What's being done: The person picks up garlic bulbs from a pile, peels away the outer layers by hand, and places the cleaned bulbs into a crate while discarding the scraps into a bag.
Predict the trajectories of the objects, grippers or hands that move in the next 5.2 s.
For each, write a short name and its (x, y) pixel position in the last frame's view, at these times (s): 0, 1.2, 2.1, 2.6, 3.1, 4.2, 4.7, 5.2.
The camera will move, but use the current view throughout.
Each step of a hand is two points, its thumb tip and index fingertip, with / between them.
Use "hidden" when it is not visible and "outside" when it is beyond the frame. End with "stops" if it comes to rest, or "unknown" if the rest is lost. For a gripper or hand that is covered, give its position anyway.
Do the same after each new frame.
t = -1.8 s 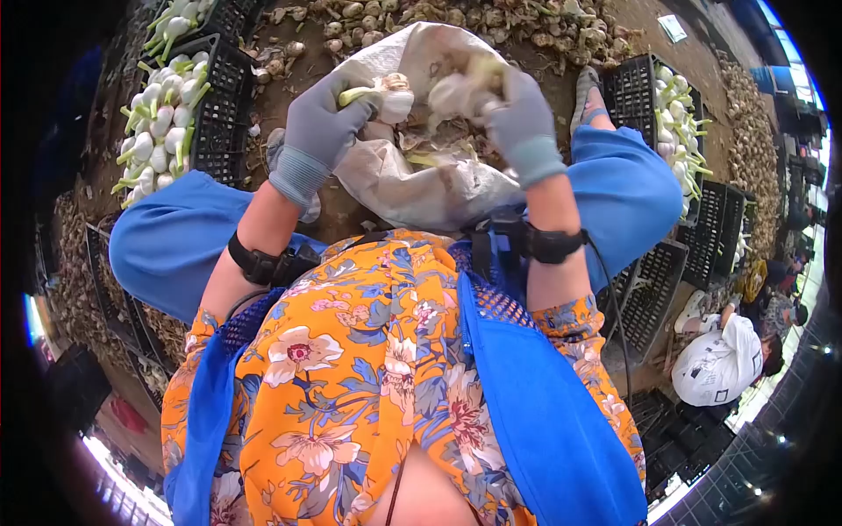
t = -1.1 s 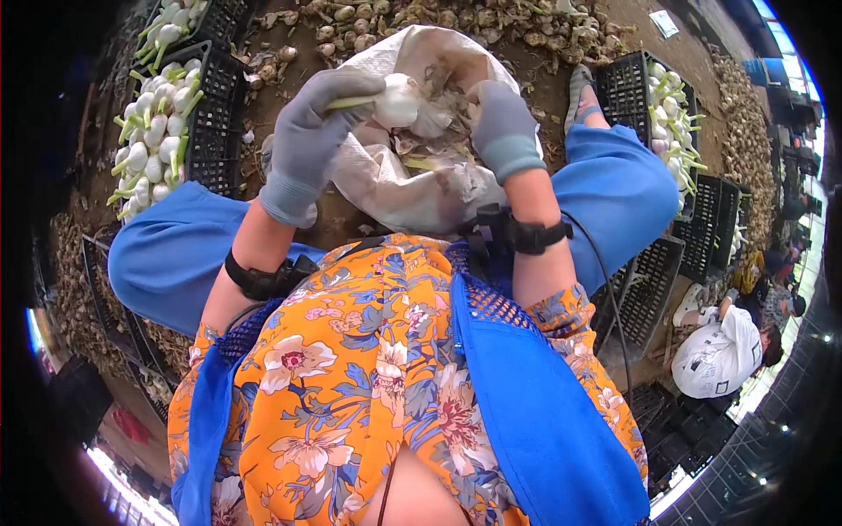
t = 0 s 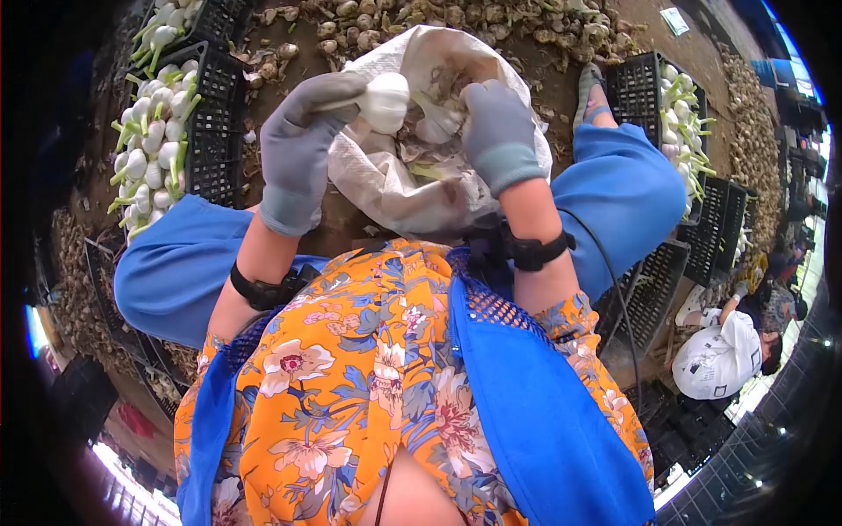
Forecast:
pinkish garlic bulb with stem: hidden hidden (403, 103) (408, 115) (389, 116) (394, 98) (390, 125) (399, 121)
left hand: (346, 106)/(352, 85) (292, 58)/(290, 43) (429, 151)/(397, 72) (435, 154)/(401, 83) (373, 106)/(400, 98) (412, 112)/(400, 71) (388, 102)/(383, 98) (380, 109)/(377, 99)
right hand: (469, 111)/(470, 104) (426, 111)/(412, 86) (456, 91)/(424, 82) (454, 110)/(439, 98) (425, 121)/(423, 105) (443, 126)/(432, 109) (451, 109)/(468, 83) (482, 91)/(480, 92)

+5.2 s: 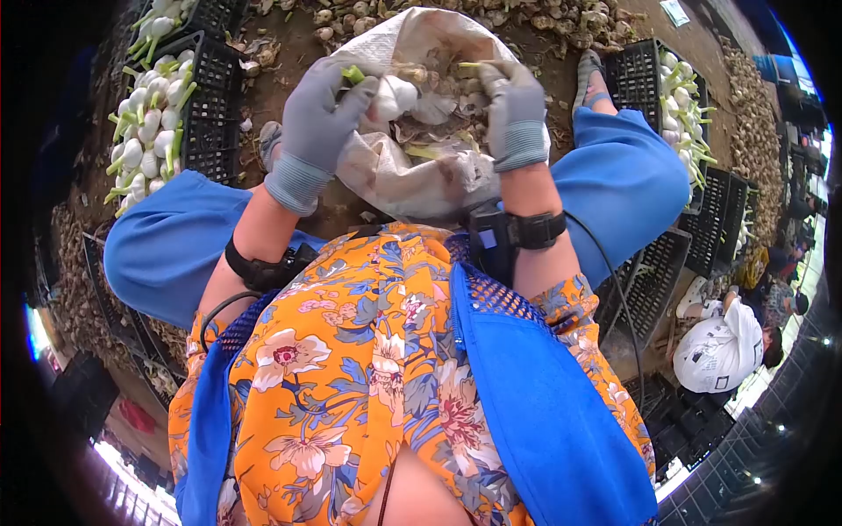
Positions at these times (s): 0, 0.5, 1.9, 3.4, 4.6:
pinkish garlic bulb with stem: (392, 97) (424, 83) (404, 99) (207, 41) hidden
left hand: (373, 85)/(370, 76) (363, 87)/(370, 68) (370, 82)/(402, 78) (184, 50)/(188, 43) (258, 49)/(259, 47)
right hand: (477, 69)/(475, 70) (469, 81)/(464, 70) (491, 61)/(490, 43) (381, 125)/(348, 83) (407, 118)/(407, 105)

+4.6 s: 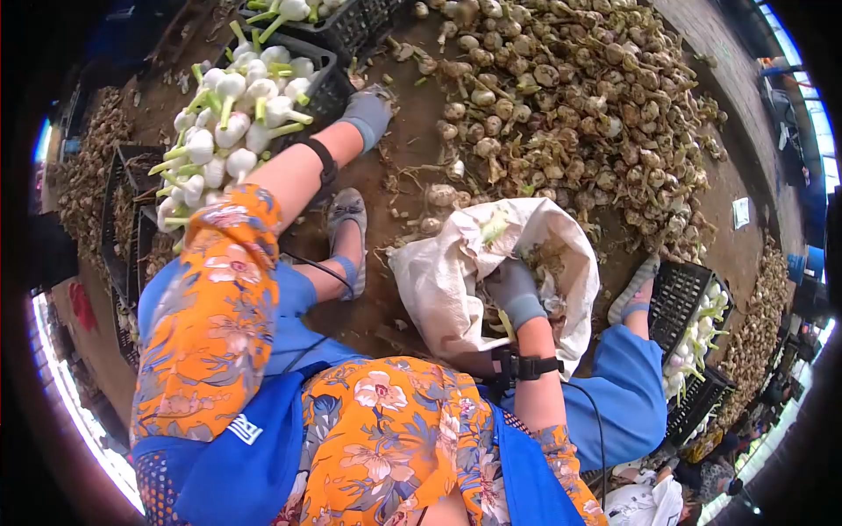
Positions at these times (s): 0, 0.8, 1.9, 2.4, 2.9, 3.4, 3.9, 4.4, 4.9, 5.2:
garlic bulb with stem: hidden (490, 176) (522, 375) (516, 358) (511, 369) (518, 337) (511, 356) (518, 354) (526, 342) (518, 323)
left hand: (380, 110)/(381, 105) (490, 145)/(508, 150) (513, 367)/(531, 356) (528, 374)/(522, 354) (500, 348)/(514, 332) (505, 340)/(507, 327) (496, 345)/(517, 336) (494, 351)/(520, 351) (497, 342)/(510, 333) (492, 320)/(506, 311)
right hand: (487, 279)/(491, 265) (539, 311)/(557, 275) (552, 392)/(556, 369) (529, 371)/(536, 346) (531, 400)/(535, 379) (551, 350)/(554, 334) (524, 362)/(539, 353) (544, 354)/(557, 337) (560, 332)/(559, 320) (544, 365)/(559, 339)

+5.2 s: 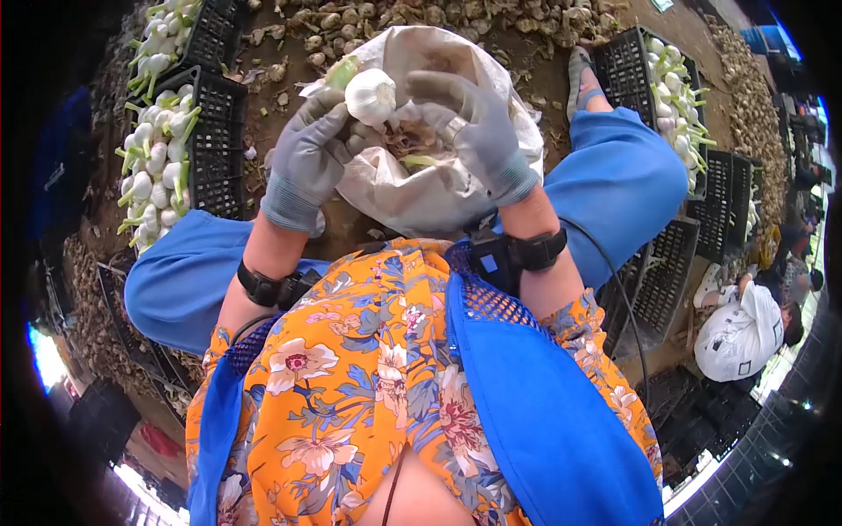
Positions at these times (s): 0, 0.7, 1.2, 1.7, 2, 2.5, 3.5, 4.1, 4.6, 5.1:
garlic bulb with stem: (371, 96) (176, 43) hidden hidden hidden hidden hidden hidden hidden hidden
garlic bulb with stem: hidden hidden hidden (285, 73) (285, 66) (361, 80) (385, 125) (362, 105) (388, 117) (386, 121)
left hand: (340, 105)/(350, 92) (161, 55)/(170, 51) outside (283, 71)/(271, 64) (290, 64)/(277, 57) (350, 94)/(371, 43) (401, 153)/(381, 92) (346, 107)/(371, 87) (393, 142)/(384, 86) (364, 117)/(397, 104)
right hand: (427, 116)/(417, 81) (416, 146)/(424, 140) (407, 145)/(418, 143) (414, 145)/(420, 147) (414, 144)/(414, 142) (398, 61)/(393, 50) (416, 113)/(401, 98) (437, 115)/(432, 97) (412, 117)/(410, 101) (418, 117)/(410, 102)

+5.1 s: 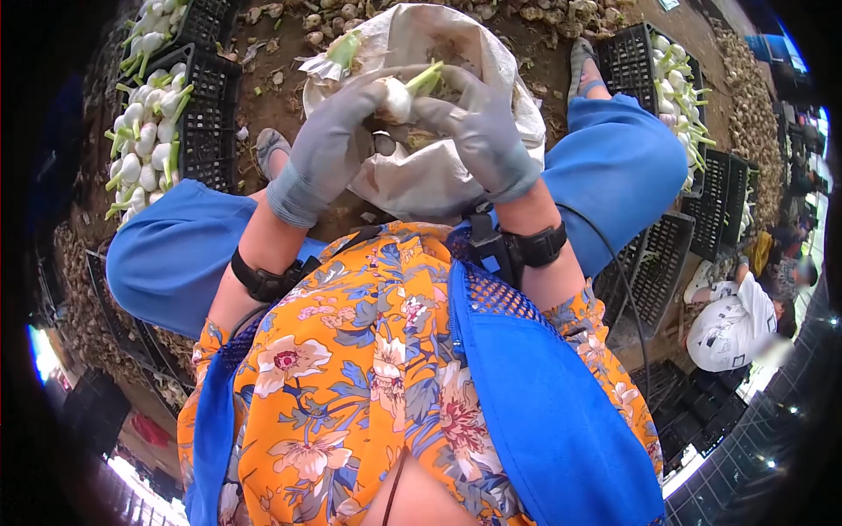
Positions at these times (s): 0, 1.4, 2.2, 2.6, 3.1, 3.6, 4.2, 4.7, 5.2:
garlic bulb with stem: (392, 99) (402, 99) (403, 102) (404, 105) (403, 115) (409, 94) (414, 83) (408, 99) (400, 101)
left hand: (369, 93)/(404, 81) (395, 101)/(405, 79) (402, 109)/(414, 89) (392, 115)/(420, 85) (397, 123)/(407, 96) (372, 89)/(388, 89) (393, 104)/(405, 91) (380, 103)/(385, 81) (389, 91)/(400, 86)
right hand: (426, 96)/(418, 80) (440, 87)/(426, 80) (429, 91)/(420, 80) (487, 75)/(481, 63) (424, 103)/(421, 90) (443, 86)/(441, 86) (484, 64)/(463, 56) (415, 89)/(421, 77) (412, 87)/(413, 78)

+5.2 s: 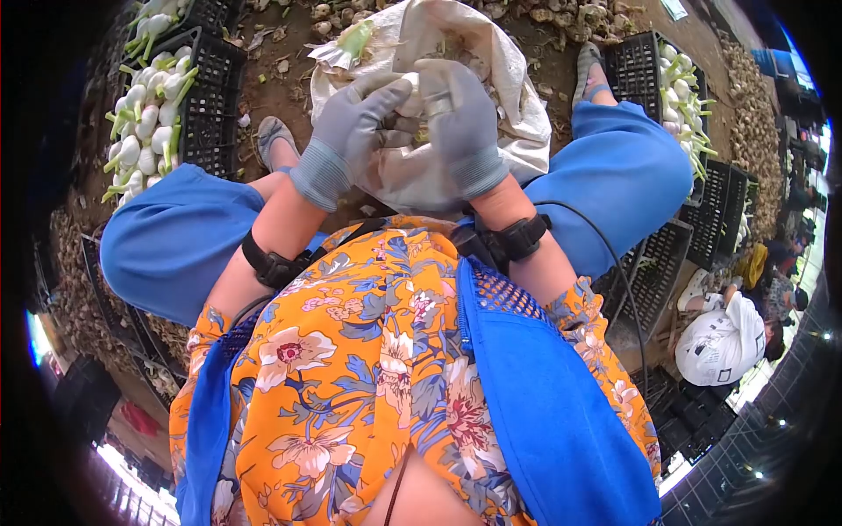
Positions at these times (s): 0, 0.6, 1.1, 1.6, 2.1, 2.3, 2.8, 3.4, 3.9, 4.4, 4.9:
garlic bulb with stem: (410, 93) (419, 96) (412, 96) (404, 89) (417, 89) (419, 98) (408, 89) (674, 76) hidden hidden hidden
brownish garlic bulb with stem: hidden hidden hidden hidden hidden hidden hidden hidden (321, 21) (341, 16) (415, 56)
left hand: (400, 82)/(411, 79) (403, 85)/(412, 75) (401, 94)/(404, 73) (398, 90)/(398, 64) (406, 102)/(411, 62) (423, 119)/(425, 89) (410, 109)/(409, 68) (309, 19)/outside (317, 30)/(308, 18) outside/(346, 2) (419, 92)/(412, 23)
right hand: (424, 80)/(425, 71) (442, 77)/(424, 82) (447, 80)/(444, 62) (447, 102)/(438, 88) (439, 87)/(435, 80) (435, 94)/(436, 89) (476, 75)/(473, 65) (709, 99)/(678, 61) (496, 52)/(473, 44) (470, 39)/(449, 34) (471, 36)/(434, 33)

